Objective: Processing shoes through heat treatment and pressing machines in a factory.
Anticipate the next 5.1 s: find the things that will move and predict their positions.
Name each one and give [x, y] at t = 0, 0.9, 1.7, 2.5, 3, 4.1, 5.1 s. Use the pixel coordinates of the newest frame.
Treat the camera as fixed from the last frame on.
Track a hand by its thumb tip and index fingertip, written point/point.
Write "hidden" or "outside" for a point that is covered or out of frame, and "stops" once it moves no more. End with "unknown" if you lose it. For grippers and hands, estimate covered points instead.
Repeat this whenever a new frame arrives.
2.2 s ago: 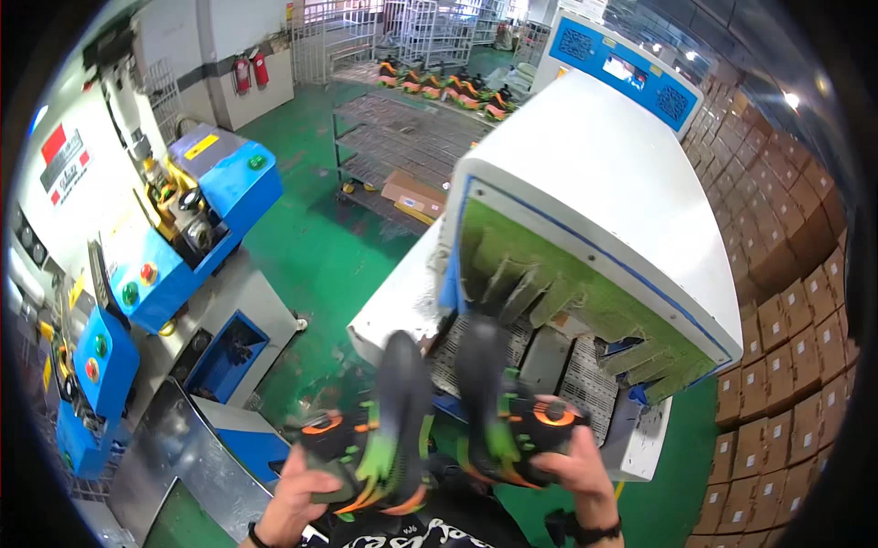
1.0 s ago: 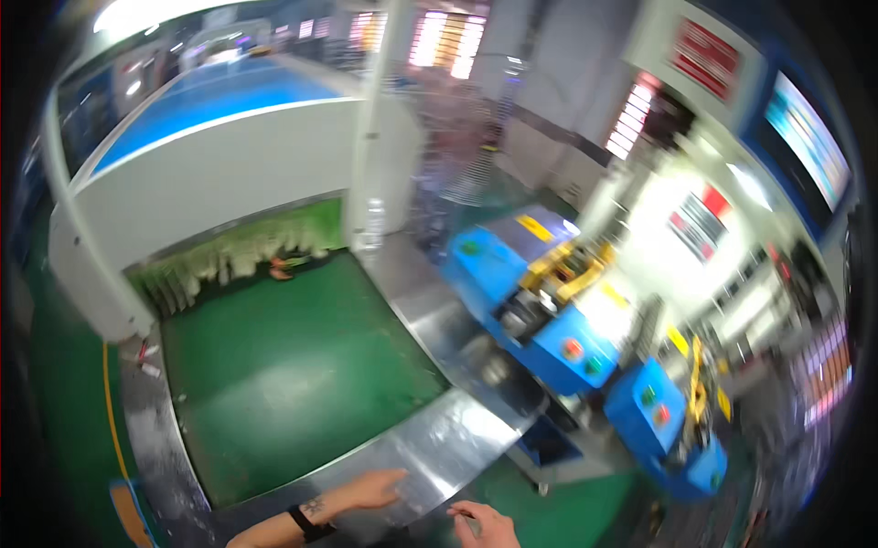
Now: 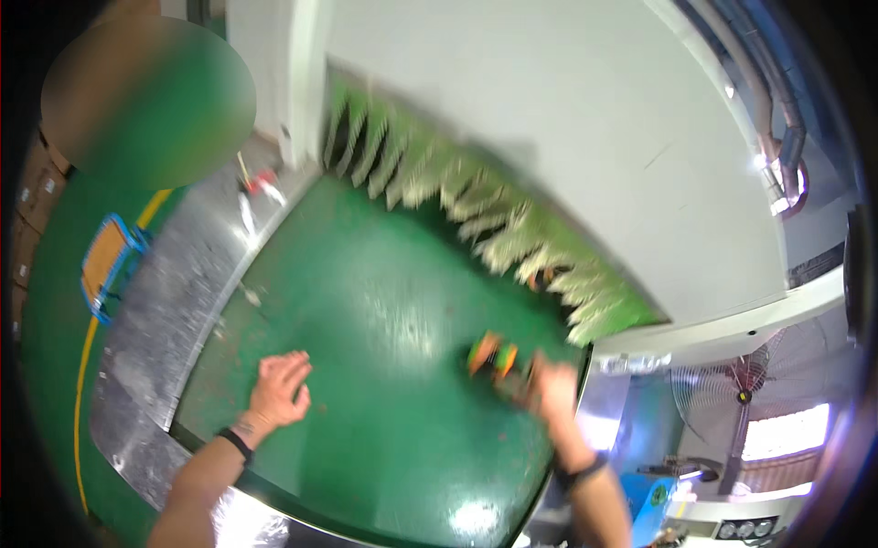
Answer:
black and green sneaker: [499, 364] hidden outside [655, 538] outside stops
black and green sneaker: hidden outside [673, 546] [560, 510] outside outside outside
left hand: [304, 389]/[307, 365] outside [666, 535]/[671, 526] [517, 511]/[512, 493] outside/[553, 530] unknown
right hand: [512, 383]/[542, 363] outside outside [657, 535]/[658, 539] outside outside outside

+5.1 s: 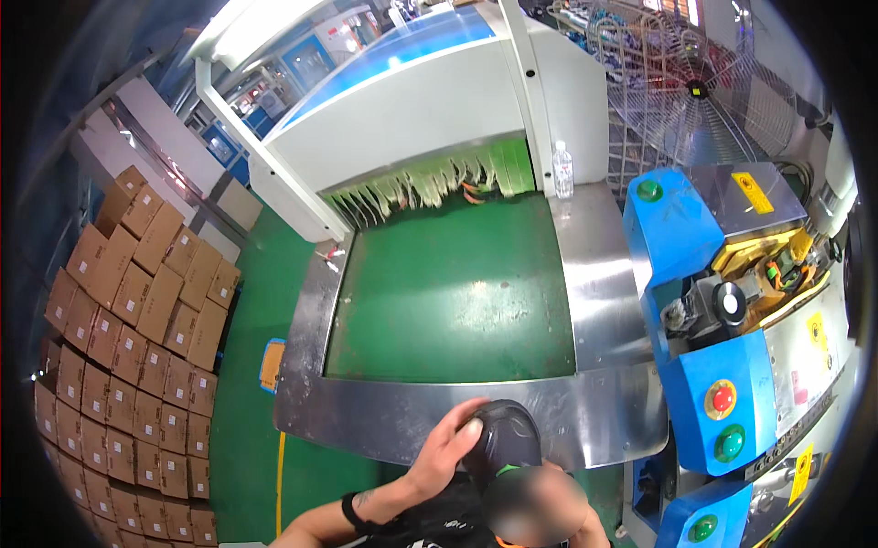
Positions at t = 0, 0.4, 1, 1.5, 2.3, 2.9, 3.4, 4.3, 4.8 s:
black and green sneaker: [505, 463] [451, 412] [371, 401] [366, 396] stops
black and green sneaker: hidden hidden [375, 200] [385, 203] [459, 369] [545, 501] hidden hidden hidden
left hand: [478, 430]/[487, 401] [439, 452]/[421, 404] [376, 419]/[365, 396] [380, 327]/[377, 315] [383, 317]/[382, 308] [512, 459]/[553, 413] unknown
right hand: [532, 481]/[506, 471] [464, 403]/[467, 403] [454, 377]/[463, 376] [412, 219]/[408, 207] [496, 392]/[511, 399] [512, 511]/[573, 479] outside unknown

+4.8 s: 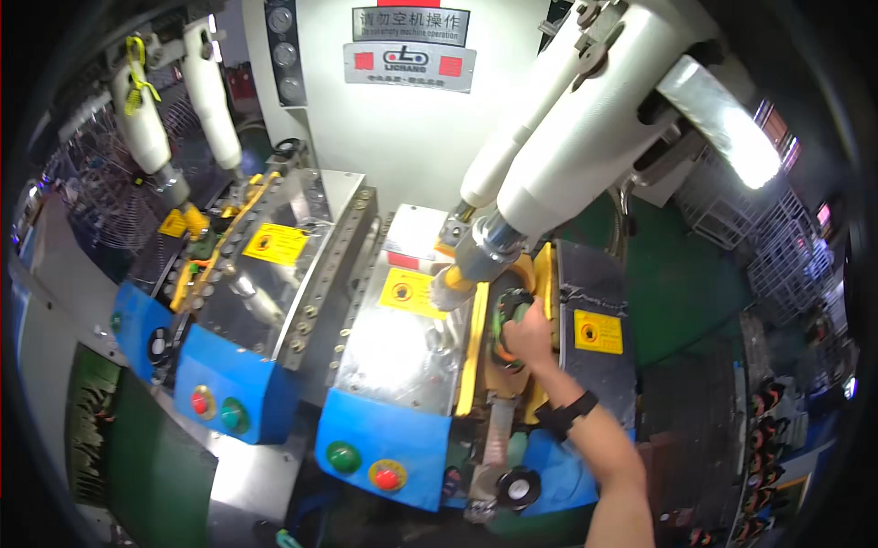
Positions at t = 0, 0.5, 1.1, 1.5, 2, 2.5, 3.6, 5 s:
black and green sneaker: outside outside outside outside outside [193, 538] hidden hidden
black and green sneaker: [285, 540] [287, 515] [267, 543] outside [232, 542] outside hidden hidden
black and green sneaker: [108, 405] [108, 405] [108, 405] [108, 405] [108, 405] [108, 405] [108, 405] [143, 498]
left hand: outside [274, 539]/[267, 513] outside/[246, 545] outside outside outside/[176, 541] outside [165, 528]/[163, 527]
right hand: [517, 319]/[531, 298] [447, 384]/[466, 346] [294, 517]/[288, 503] [294, 541]/[285, 530] outside/[237, 540] outside unknown

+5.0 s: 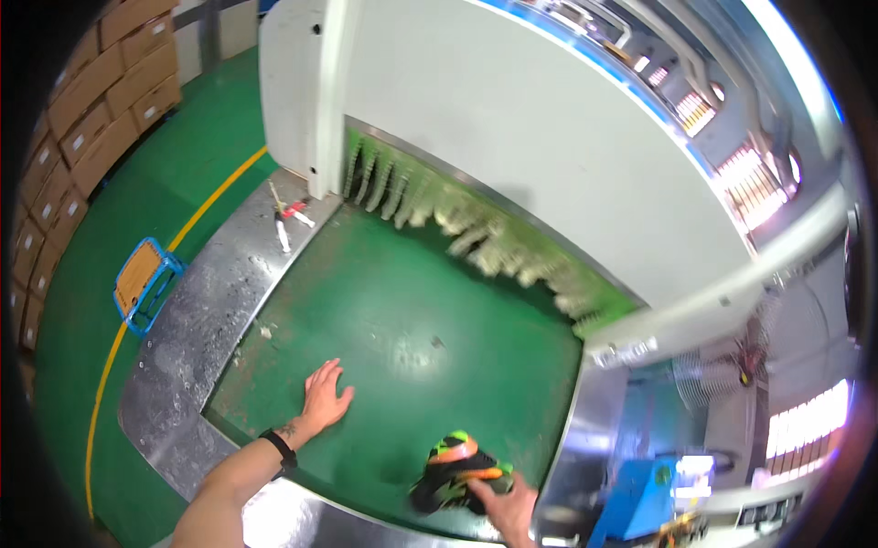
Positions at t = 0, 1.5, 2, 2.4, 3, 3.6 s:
black and green sneaker: hidden [656, 523] [682, 501] [592, 502] outside outside
black and green sneaker: [460, 477] outside [676, 533] [672, 531] [682, 540] [682, 540]
left hand: [357, 394]/[352, 376] [667, 531]/[673, 524] [620, 491]/[630, 475] [491, 485]/[493, 480] outside/[564, 534] outside
right hand: [476, 483]/[498, 478] outside [677, 534]/[670, 535] [675, 520]/[676, 527] outside outside

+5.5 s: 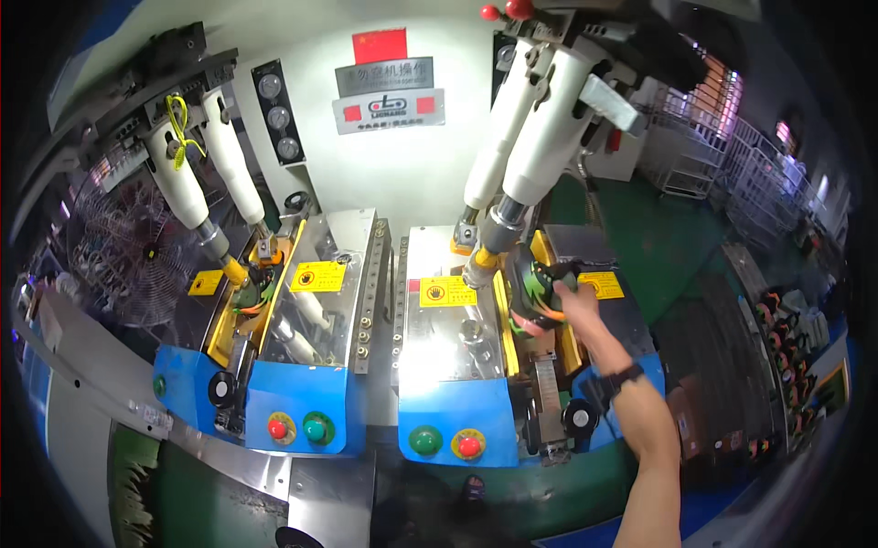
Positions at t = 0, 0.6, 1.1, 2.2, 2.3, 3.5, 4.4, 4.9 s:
black and green sneaker: [296, 538] [362, 543] hidden hidden hidden hidden hidden hidden
black and green sneaker: [538, 295] outside hidden hidden hidden hidden hidden hidden
right hand: [556, 283]/[561, 292] outside unknown

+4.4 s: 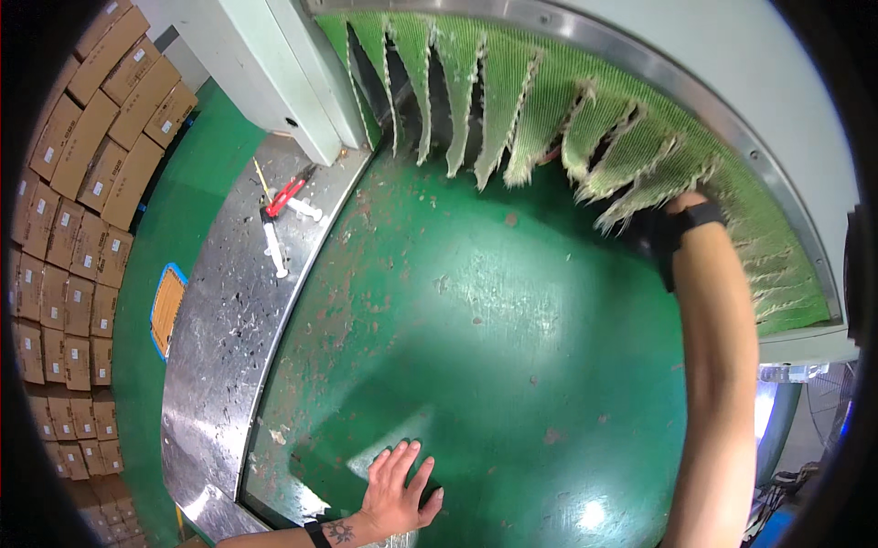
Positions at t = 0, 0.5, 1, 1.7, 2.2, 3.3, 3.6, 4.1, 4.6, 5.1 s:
left hand: [438, 490]/[430, 462] [440, 478]/[432, 447] [470, 514]/[460, 474] outside outside outside unknown

